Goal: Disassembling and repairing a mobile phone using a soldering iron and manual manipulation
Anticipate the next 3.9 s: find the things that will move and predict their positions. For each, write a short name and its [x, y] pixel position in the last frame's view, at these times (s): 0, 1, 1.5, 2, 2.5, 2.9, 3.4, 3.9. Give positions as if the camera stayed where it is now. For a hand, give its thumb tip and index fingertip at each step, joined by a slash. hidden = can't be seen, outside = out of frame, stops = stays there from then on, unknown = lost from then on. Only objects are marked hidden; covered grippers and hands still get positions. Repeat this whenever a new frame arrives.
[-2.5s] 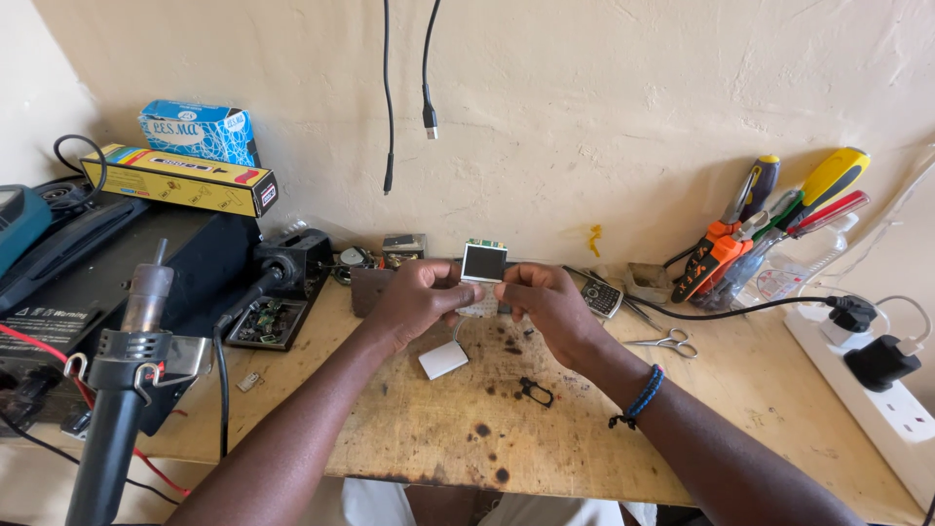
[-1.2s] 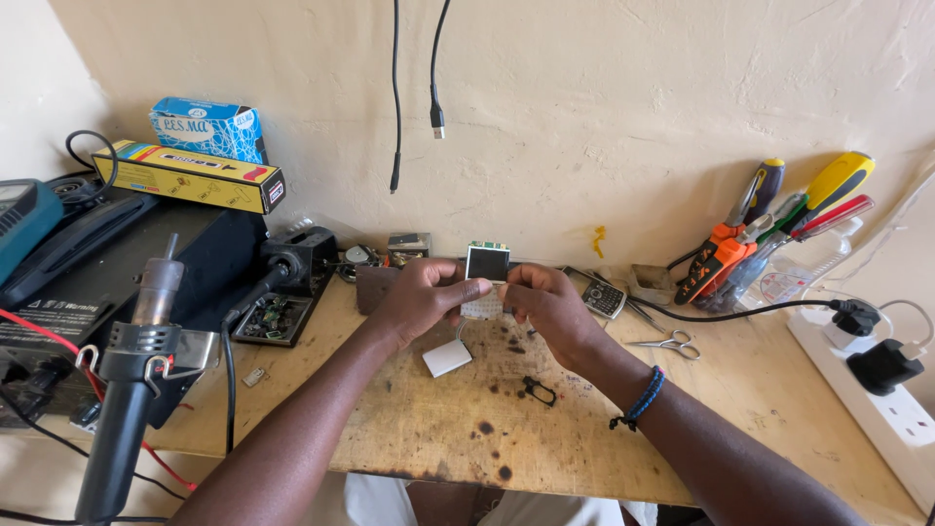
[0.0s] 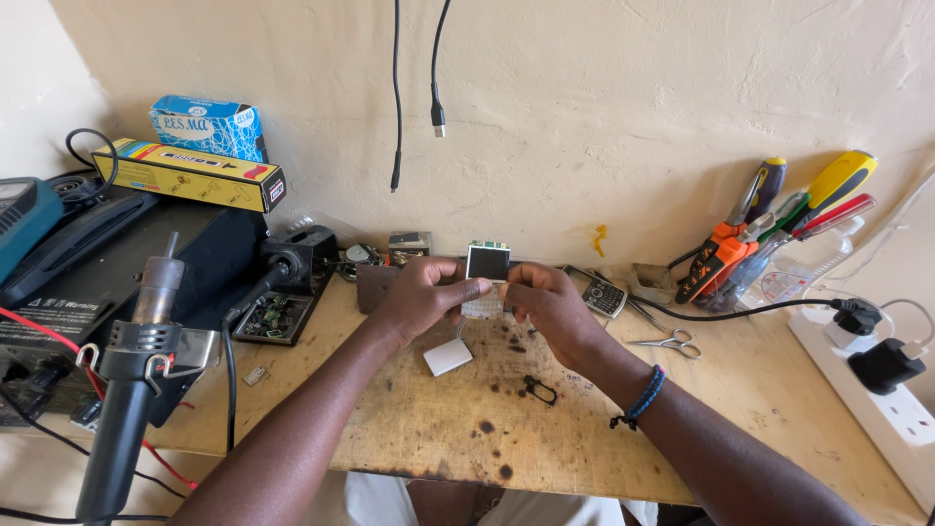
phone circuit board with screen: [485, 279] [485, 279] [485, 279] [494, 275] [497, 275] [496, 277] [507, 294] [504, 336]
left hand: [490, 282]/[478, 297] [487, 285]/[477, 297] [490, 286]/[478, 297] [484, 271]/[479, 293] [496, 313]/[492, 300] [488, 321]/[485, 299] [483, 340]/[487, 304] [471, 328]/[473, 304]
right hand: [502, 292]/[501, 295] [502, 293]/[502, 296] [503, 294]/[502, 296] [503, 287]/[499, 287] [508, 285]/[504, 281] [508, 291]/[500, 281] [510, 303]/[505, 286] [528, 322]/[500, 318]

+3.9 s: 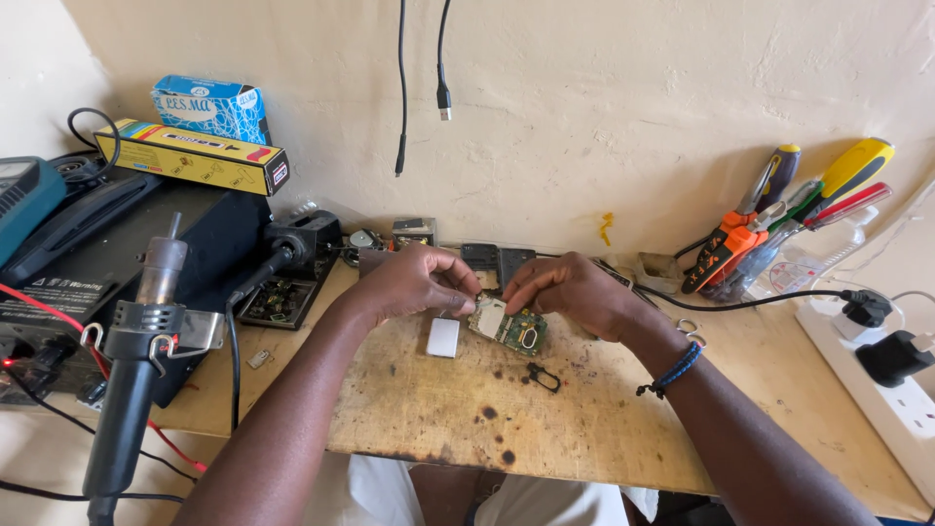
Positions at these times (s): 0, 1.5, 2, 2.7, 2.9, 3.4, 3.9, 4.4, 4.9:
black soldering iron: [269, 267] [448, 163] [560, 228] [546, 249] [545, 248] [543, 252] [541, 254] stops
left hand: [475, 317]/[477, 293] [475, 322]/[477, 315] [479, 322]/[474, 322] [484, 319]/[477, 318] stops
right hand: [533, 311]/[505, 307] [454, 168]/[419, 158] [572, 201]/[559, 210] [516, 249]/[544, 240] [518, 248]/[544, 240] [516, 252]/[542, 242] [514, 258]/[540, 248] [510, 261]/[534, 251] [505, 265]/[530, 252]

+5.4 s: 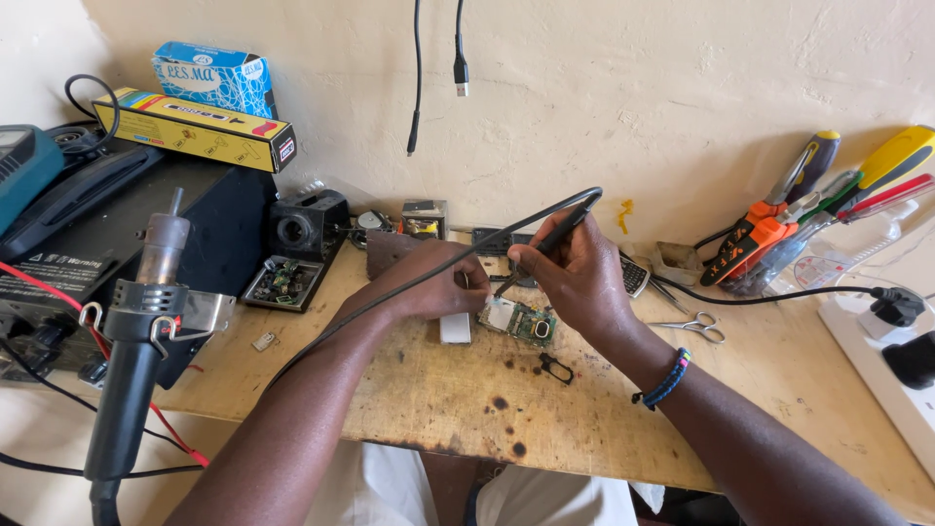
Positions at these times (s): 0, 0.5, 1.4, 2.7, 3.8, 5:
left hand: [495, 297]/[488, 297] [496, 300]/[483, 300] [497, 298]/[484, 299] [489, 307]/[485, 300] [489, 316]/[482, 305] [490, 318]/[481, 304]

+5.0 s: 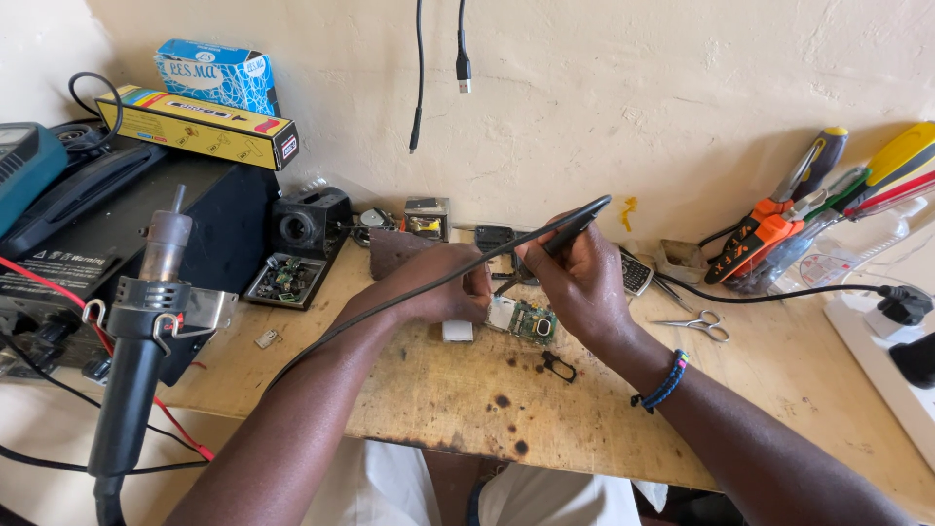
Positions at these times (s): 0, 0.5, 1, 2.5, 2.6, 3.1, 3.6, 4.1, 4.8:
black soldering iron: [557, 241] [553, 244] [563, 238] [557, 243] [555, 244] [561, 244] [560, 242] [588, 220] [274, 228]
left hand: [493, 315]/[483, 301] [492, 307]/[485, 303] [494, 309]/[485, 301] [492, 312]/[484, 308] [493, 312]/[486, 307] [491, 310]/[483, 309] [494, 312]/[482, 310] [492, 312]/[476, 305] [505, 293]/[496, 279]
right hand: [528, 244]/[546, 242] [526, 248]/[543, 244] [530, 239]/[546, 239] [522, 248]/[543, 249] [523, 248]/[542, 250] [520, 246]/[532, 247] [529, 247]/[542, 246] [541, 212]/[565, 213] [247, 238]/[251, 223]

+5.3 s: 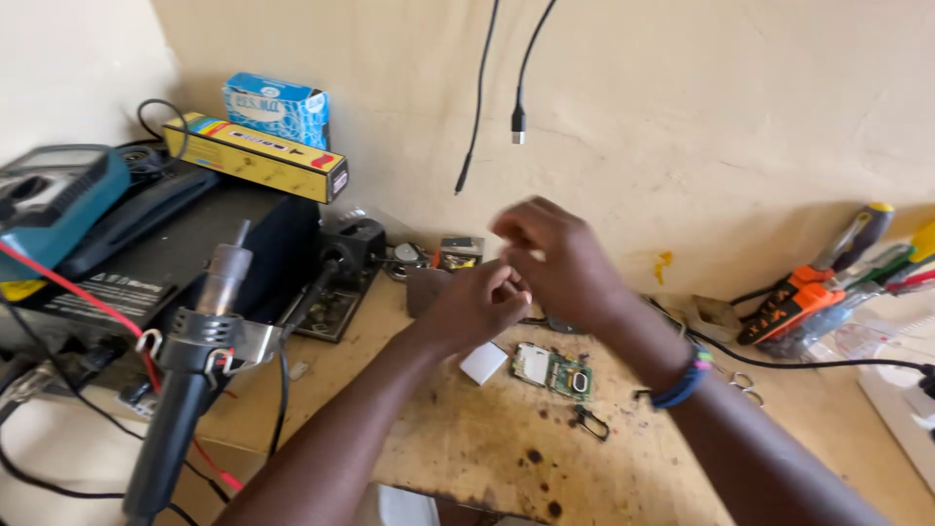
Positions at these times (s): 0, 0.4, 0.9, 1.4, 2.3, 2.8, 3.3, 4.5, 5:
phone circuit board with screen: [552, 371] [550, 369] [576, 311] [590, 289] [589, 276] [591, 278] [592, 280] [614, 284] [631, 277]
white battery with wires: [484, 362] [484, 362] [484, 362] [484, 362] [484, 362] [484, 362] [484, 362] [493, 369] [469, 375]
left hand: [535, 303]/[525, 293] [526, 280]/[525, 304] [527, 268]/[525, 285] [561, 281]/[562, 275] [551, 277]/[557, 278] [555, 298]/[564, 286] [556, 305]/[562, 290] [512, 374]/[515, 358] [524, 289]/[520, 283]
right hand: [502, 252]/[494, 229] [549, 391]/[556, 351] [565, 344]/[574, 296] [583, 310]/[583, 262] [610, 276]/[611, 240] [620, 266]/[615, 237] [623, 263]/[613, 235] [594, 294]/[594, 277] [604, 282]/[608, 269]

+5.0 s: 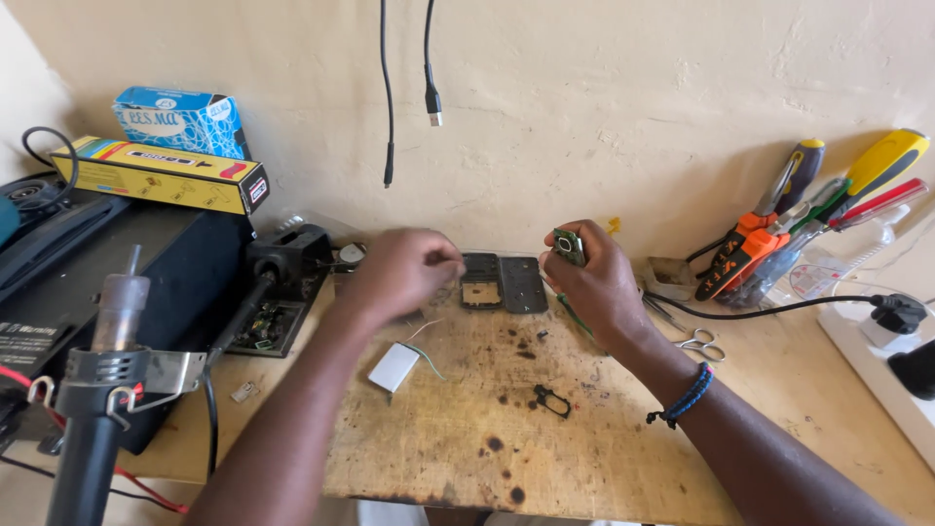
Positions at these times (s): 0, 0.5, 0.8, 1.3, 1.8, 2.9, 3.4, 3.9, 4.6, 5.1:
phone circuit board with screen: [568, 248] [567, 248] [571, 246] [528, 364] [561, 258] [528, 283] [524, 288] [523, 289] stops
black phone housing frame: [481, 281] [466, 291] [471, 298] stops
left hand: [468, 274]/[466, 269] [447, 283]/[446, 288] [434, 290]/[437, 299] [453, 254]/[454, 257] [524, 304]/[525, 291] [505, 257]/[508, 240] [518, 274]/[518, 253] [512, 267]/[510, 242] [499, 261]/[502, 246] [498, 262]/[499, 248]
right hand: [545, 257]/[549, 242] [548, 257]/[551, 242] [543, 262]/[541, 249] [529, 394]/[519, 367] [525, 279]/[530, 253] [496, 302]/[496, 267] [492, 306]/[493, 274] [494, 312]/[497, 282] [524, 253]/[492, 271] [521, 259]/[487, 267]

